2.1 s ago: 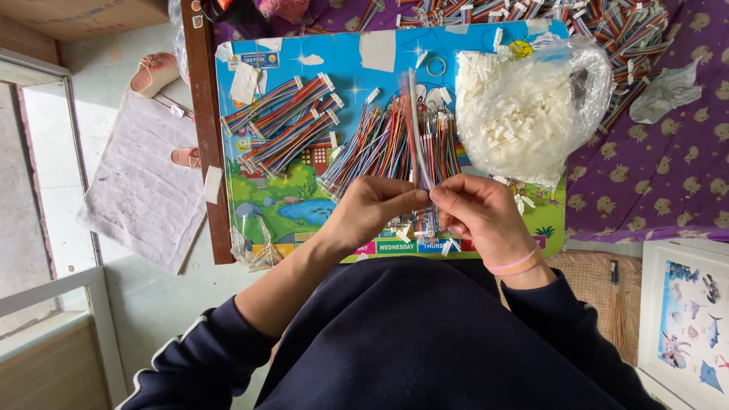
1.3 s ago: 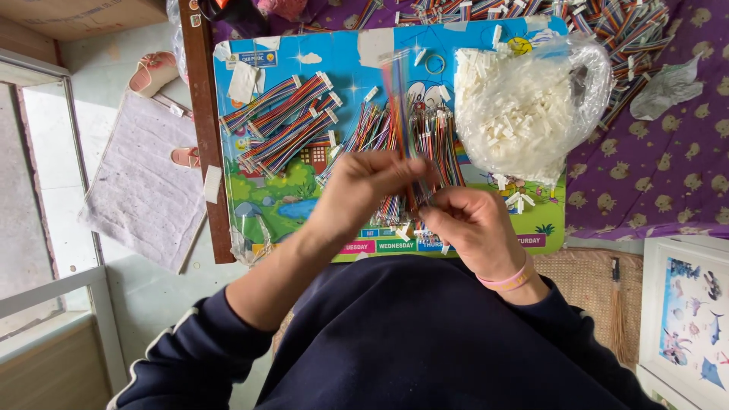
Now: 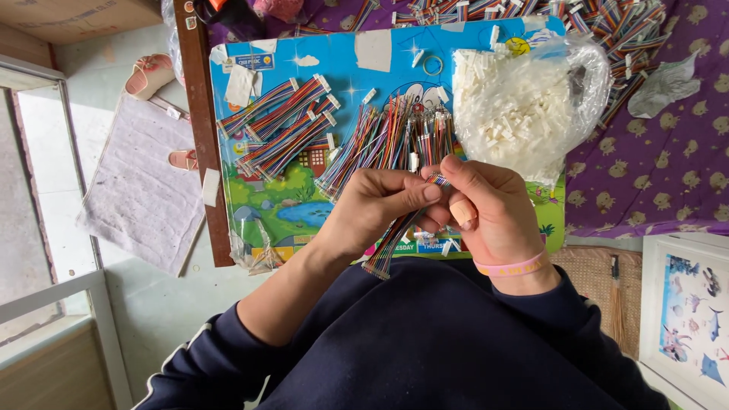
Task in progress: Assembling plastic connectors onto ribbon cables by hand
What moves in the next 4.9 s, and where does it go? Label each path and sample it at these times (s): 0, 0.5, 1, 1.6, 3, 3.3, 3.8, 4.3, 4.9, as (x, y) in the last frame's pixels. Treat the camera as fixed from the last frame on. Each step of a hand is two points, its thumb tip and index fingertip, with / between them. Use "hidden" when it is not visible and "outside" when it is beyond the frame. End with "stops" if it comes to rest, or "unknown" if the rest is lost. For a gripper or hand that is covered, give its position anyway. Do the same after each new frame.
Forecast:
multicolored ribbon cable: (402, 227) (381, 227) (385, 249) (362, 242) (368, 236) (358, 241) (361, 236) (356, 241) (352, 238)
small white plastic connector: hidden (446, 181) (428, 213) (438, 221) (433, 220) (431, 232) (432, 226) (428, 231) (427, 233)
left hand: (441, 192)/(442, 205) (426, 208)/(429, 217) (435, 248)/(438, 250) (425, 240)/(423, 246) (420, 231)/(413, 243) (418, 239)/(415, 250) (417, 232)/(414, 244) (413, 240)/(411, 253) (412, 237)/(416, 248)
right hand: (447, 161)/(432, 175) (445, 194)/(433, 161) (432, 221)/(421, 212) (451, 225)/(436, 215) (435, 222)/(432, 215) (430, 235)/(430, 231) (433, 226)/(429, 223) (428, 233)/(424, 228) (431, 236)/(426, 234)

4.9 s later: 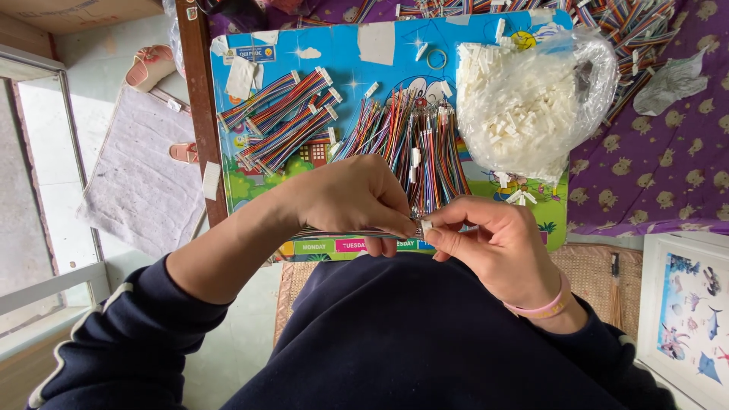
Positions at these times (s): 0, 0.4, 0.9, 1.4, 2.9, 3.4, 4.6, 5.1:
multicolored ribbon cable: (351, 233) (352, 235) (353, 232) (360, 222) (373, 209) (372, 214) (369, 189) (368, 185)
small white plastic connector: (427, 229) (430, 227) (430, 222) (435, 216) (432, 198) (432, 197) (445, 186) (445, 186)
left hand: (412, 233)/(416, 244) (417, 237)/(420, 246) (420, 229)/(425, 240) (410, 200)/(411, 213) (415, 199)/(401, 220) (410, 183)/(406, 204) (432, 214)/(426, 205) (431, 189)/(439, 183)
right hand: (431, 232)/(426, 230) (431, 229)/(427, 231) (431, 224)/(427, 223) (439, 216)/(430, 211) (434, 198)/(431, 193) (435, 197)/(431, 194) (453, 185)/(443, 181) (455, 186)/(447, 180)

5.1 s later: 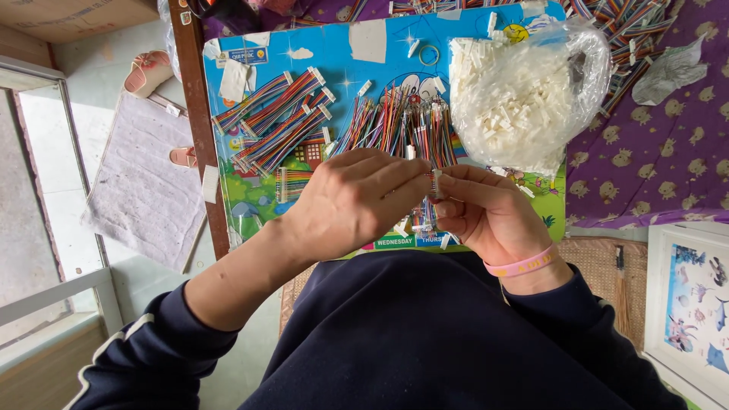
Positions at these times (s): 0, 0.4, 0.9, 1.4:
left hand: (419, 187)/(427, 180) (420, 193)/(404, 195) stops

